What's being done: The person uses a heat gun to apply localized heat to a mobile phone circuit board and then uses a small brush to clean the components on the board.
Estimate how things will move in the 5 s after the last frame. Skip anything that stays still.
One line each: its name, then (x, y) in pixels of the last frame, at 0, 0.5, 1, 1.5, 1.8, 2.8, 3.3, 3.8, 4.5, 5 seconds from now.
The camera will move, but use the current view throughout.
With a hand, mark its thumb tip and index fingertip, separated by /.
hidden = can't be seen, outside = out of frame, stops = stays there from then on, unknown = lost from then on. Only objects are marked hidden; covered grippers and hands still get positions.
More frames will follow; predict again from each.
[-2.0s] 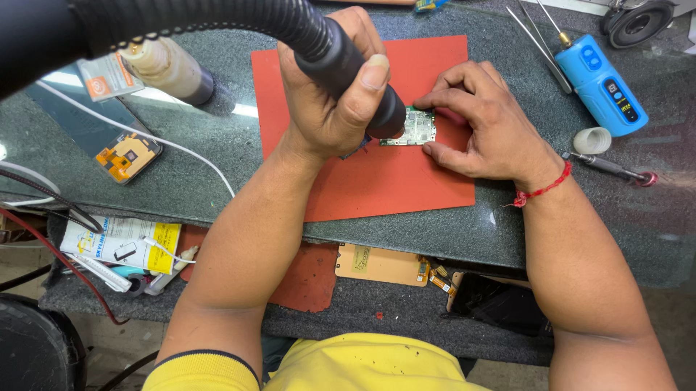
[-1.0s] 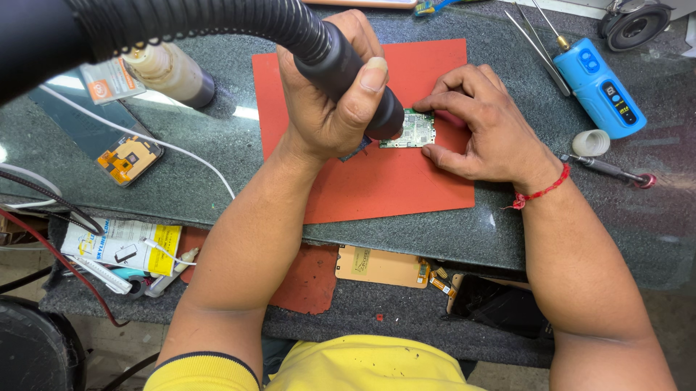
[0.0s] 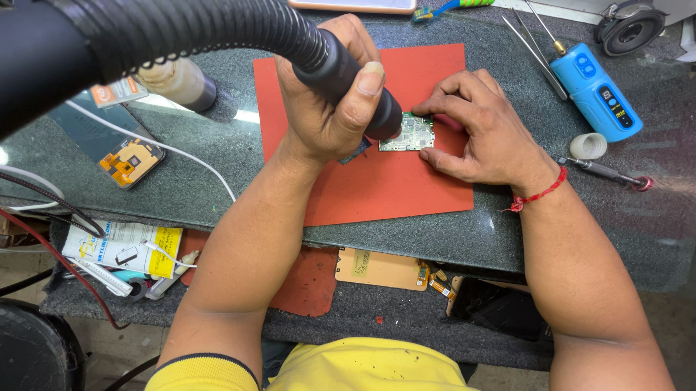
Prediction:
left hand: (377, 68)/(366, 87) (371, 70)/(362, 87) (362, 74)/(348, 87) (360, 72)/(352, 83) (358, 73)/(350, 85) (361, 82)/(353, 88) (363, 83)/(356, 90) (363, 80)/(351, 87) (359, 78)/(353, 87) (353, 78)/(352, 86)
right hand: (424, 156)/(419, 116) (431, 153)/(424, 112) (435, 156)/(434, 113) (436, 156)/(436, 110) (440, 158)/(436, 108) (449, 152)/(439, 111) (449, 151)/(440, 111) (451, 152)/(439, 113) (449, 151)/(439, 111) (436, 160)/(442, 115)

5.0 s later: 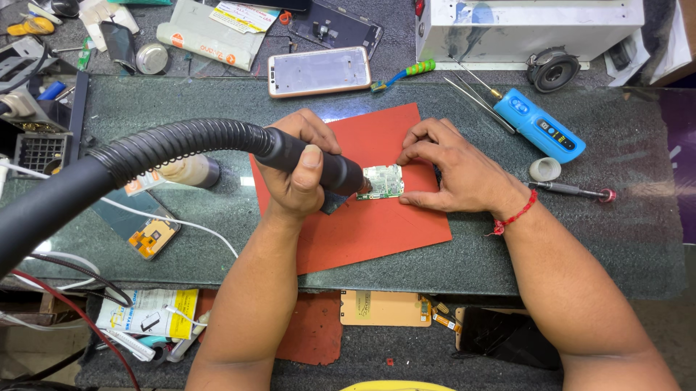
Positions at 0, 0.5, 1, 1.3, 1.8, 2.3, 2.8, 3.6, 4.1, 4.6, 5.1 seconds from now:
right hand: (407, 202)/(403, 165) (408, 203)/(401, 165) (408, 203)/(400, 165) (408, 203)/(399, 166) (409, 204)/(400, 165) (408, 203)/(399, 166) (408, 203)/(399, 166) (406, 203)/(398, 167) (408, 201)/(398, 161) (410, 222)/(398, 165) (409, 223)/(397, 165)

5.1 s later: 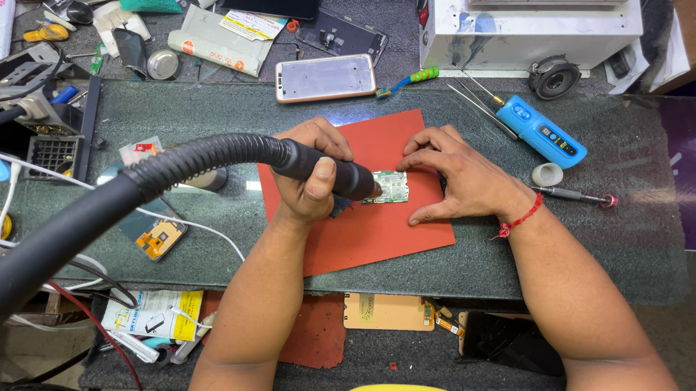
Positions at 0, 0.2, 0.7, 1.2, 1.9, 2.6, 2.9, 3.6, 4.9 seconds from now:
left hand: (332, 164)/(336, 163) (333, 163)/(333, 163) (336, 164)/(334, 167) (337, 165)/(335, 166) (331, 168)/(333, 169) (329, 170)/(332, 168) (321, 174)/(332, 173) (326, 163)/(328, 163) (339, 171)/(337, 170)
right hand: (414, 225)/(402, 169) (414, 225)/(401, 169) (413, 225)/(401, 168) (413, 225)/(401, 169) (408, 210)/(401, 170) stops

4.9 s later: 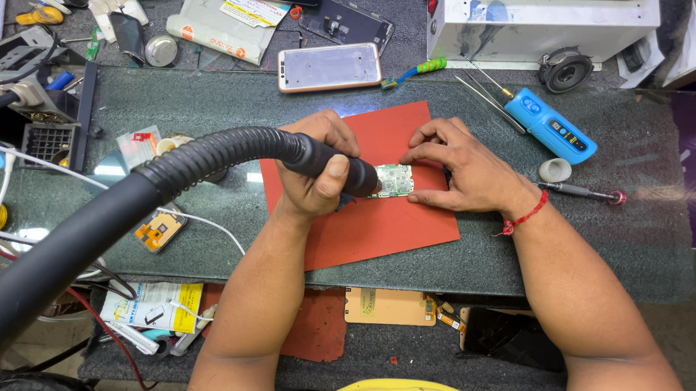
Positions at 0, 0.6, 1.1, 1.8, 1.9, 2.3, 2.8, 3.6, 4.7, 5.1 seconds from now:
black heat gun with hose: (332, 167) (331, 170) (331, 171) (328, 166) (328, 172) (283, 342) hidden hidden hidden hidden
green phone circuit board: (393, 180) (392, 184) (392, 183) (394, 188) (394, 190) (400, 187) (390, 174) (387, 181) (383, 211) (410, 230)
left hand: (344, 161)/(342, 161) (344, 164)/(340, 161) (343, 166)/(339, 163) (333, 158)/(334, 147) (330, 160)/(329, 146) outside unknown
right hand: (414, 201)/(406, 163) (418, 203)/(406, 165) (421, 203)/(407, 164) (423, 204)/(409, 168) (424, 205)/(409, 170) (426, 198)/(416, 163) (418, 182)/(407, 147) (418, 191)/(403, 152) (417, 219)/(403, 184) (440, 243)/(435, 192)

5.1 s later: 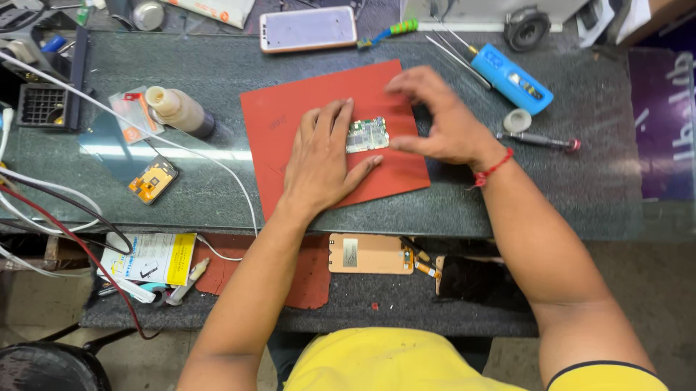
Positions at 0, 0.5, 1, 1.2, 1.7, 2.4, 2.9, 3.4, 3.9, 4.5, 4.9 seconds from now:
green phone circuit board: (368, 135) (375, 146) (375, 143) (377, 141) (371, 150) (370, 163) (357, 152) (357, 152) (357, 152) (338, 132) (353, 143)
blue and green toothbrush: (388, 33) (388, 33) (388, 33) (388, 33) (388, 33) (388, 33) (388, 33) (388, 33) (332, 1) (342, 52) (361, 132)
black phone screen panel: (481, 280) (481, 280) (481, 280) (481, 280) (471, 252) (471, 266) (450, 263) (438, 251) stops
flat black printed packet: hidden (526, 260) (540, 241) (532, 187) (542, 244) (506, 238) stops
left hand: (374, 161)/(350, 108) (376, 161)/(365, 128) (374, 162)/(363, 126) (375, 162)/(364, 126) (372, 167)/(361, 134) (374, 186)/(362, 161) (277, 260)/(266, 253) (318, 288)/(308, 279) (335, 200)/(324, 174) (344, 154)/(324, 132) (342, 165)/(334, 142)
right hand: (396, 150)/(390, 102) (433, 263)/(442, 258) (443, 253)/(455, 252) (498, 182)/(511, 184) (458, 256)/(466, 243) (467, 265)/(472, 247) (455, 279)/(454, 232) (409, 102)/(405, 83) (375, 22)/(371, 18) (374, 71)/(363, 48) (395, 151)/(378, 136)

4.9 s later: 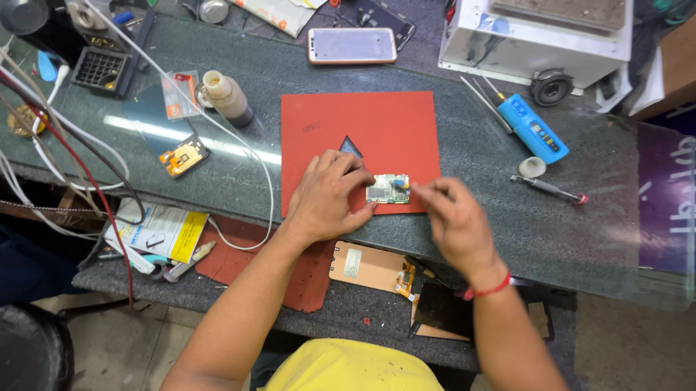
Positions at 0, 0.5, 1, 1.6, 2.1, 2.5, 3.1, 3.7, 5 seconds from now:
blue and green toothbrush: (419, 191) (414, 198) (397, 195) (402, 192) (406, 184) (408, 191) (403, 188) stops
right hand: (424, 204)/(412, 188) (412, 208)/(404, 195) (409, 197)/(398, 187) (408, 195)/(393, 186) (410, 195)/(395, 187) (410, 199)/(404, 190) (405, 197)/(397, 190) stops

